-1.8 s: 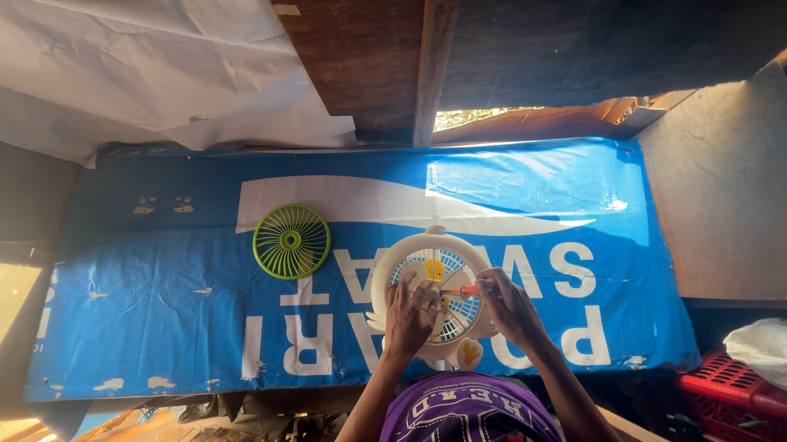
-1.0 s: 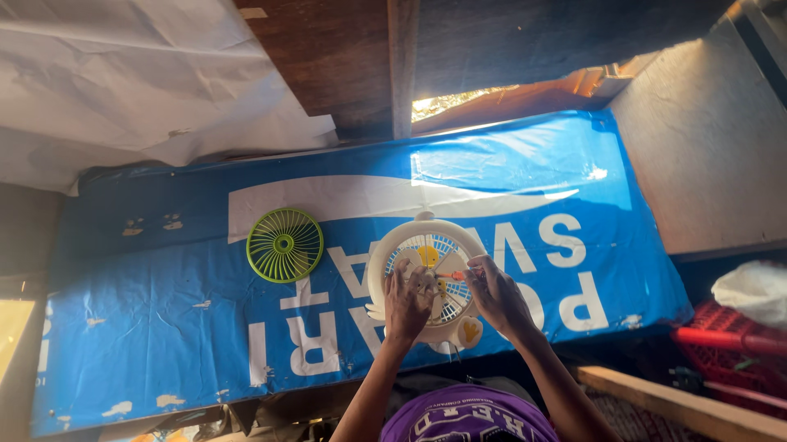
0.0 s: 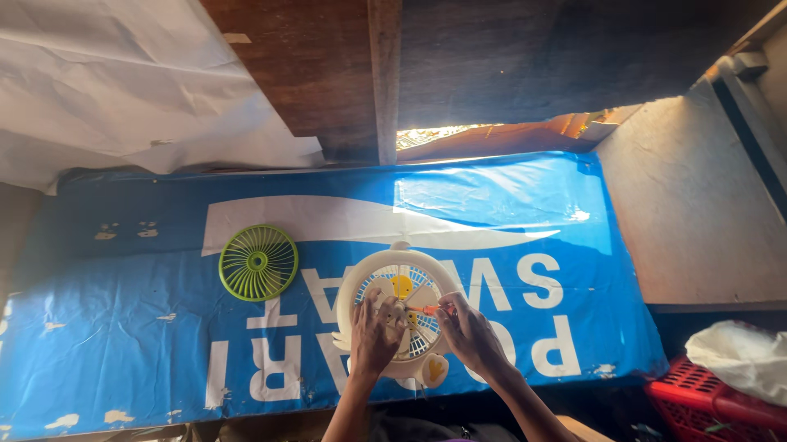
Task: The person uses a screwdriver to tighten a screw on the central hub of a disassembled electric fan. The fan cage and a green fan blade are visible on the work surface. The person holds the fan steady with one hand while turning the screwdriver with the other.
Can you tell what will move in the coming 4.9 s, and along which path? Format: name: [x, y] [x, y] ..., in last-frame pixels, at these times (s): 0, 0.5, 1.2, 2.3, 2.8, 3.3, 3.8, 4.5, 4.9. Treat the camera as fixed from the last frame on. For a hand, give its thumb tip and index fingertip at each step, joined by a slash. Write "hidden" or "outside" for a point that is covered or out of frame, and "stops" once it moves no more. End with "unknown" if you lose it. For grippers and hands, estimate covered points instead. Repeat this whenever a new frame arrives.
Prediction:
right hand: [437, 311]/[442, 304] [434, 305]/[439, 300] [445, 305]/[449, 301] [431, 305]/[435, 300] [431, 300]/[434, 295] [433, 294]/[437, 293] [434, 299]/[439, 293] [436, 298]/[436, 292] [442, 296]/[443, 299]

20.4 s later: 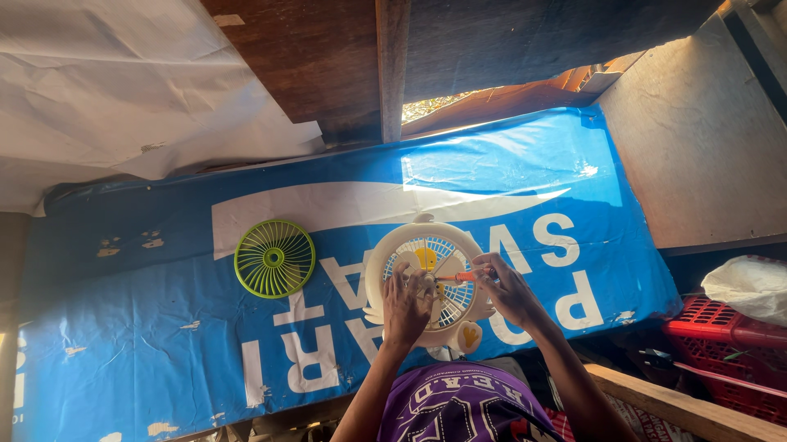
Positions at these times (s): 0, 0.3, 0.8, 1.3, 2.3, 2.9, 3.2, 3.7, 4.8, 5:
right hand: [477, 270]/[475, 265] [476, 270]/[475, 263] [479, 271]/[477, 264] [479, 266]/[476, 264] [477, 271]/[472, 260] [474, 271]/[474, 261] [475, 271]/[472, 263] [478, 271]/[475, 262] [475, 287]/[475, 273] [478, 281]/[479, 272]

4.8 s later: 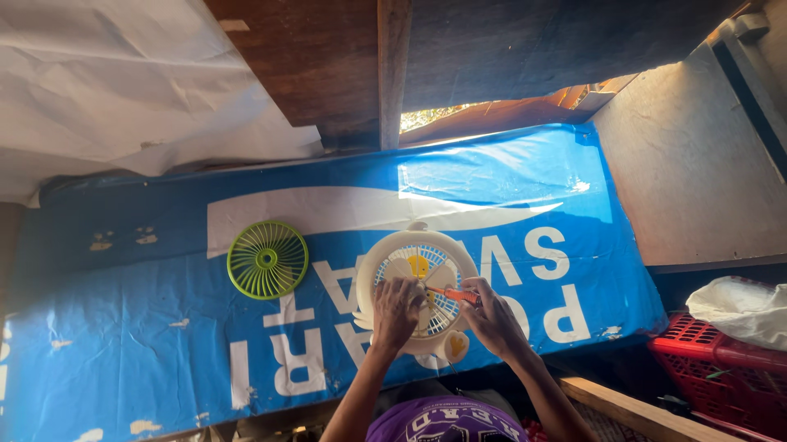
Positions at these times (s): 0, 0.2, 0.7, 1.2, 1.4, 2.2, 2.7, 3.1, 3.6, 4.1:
left hand: [421, 299]/[417, 284] [420, 300]/[418, 286] [425, 298]/[420, 283] [423, 301]/[418, 284] [423, 300]/[417, 284] [423, 298]/[413, 272] outside outside/[466, 403] [423, 306]/[415, 276] [421, 305]/[416, 278]
right hand: [463, 300]/[464, 286] [467, 294]/[468, 285] [470, 293]/[472, 283] [463, 283]/[468, 272] [463, 279]/[464, 275] [466, 283]/[470, 281] stops

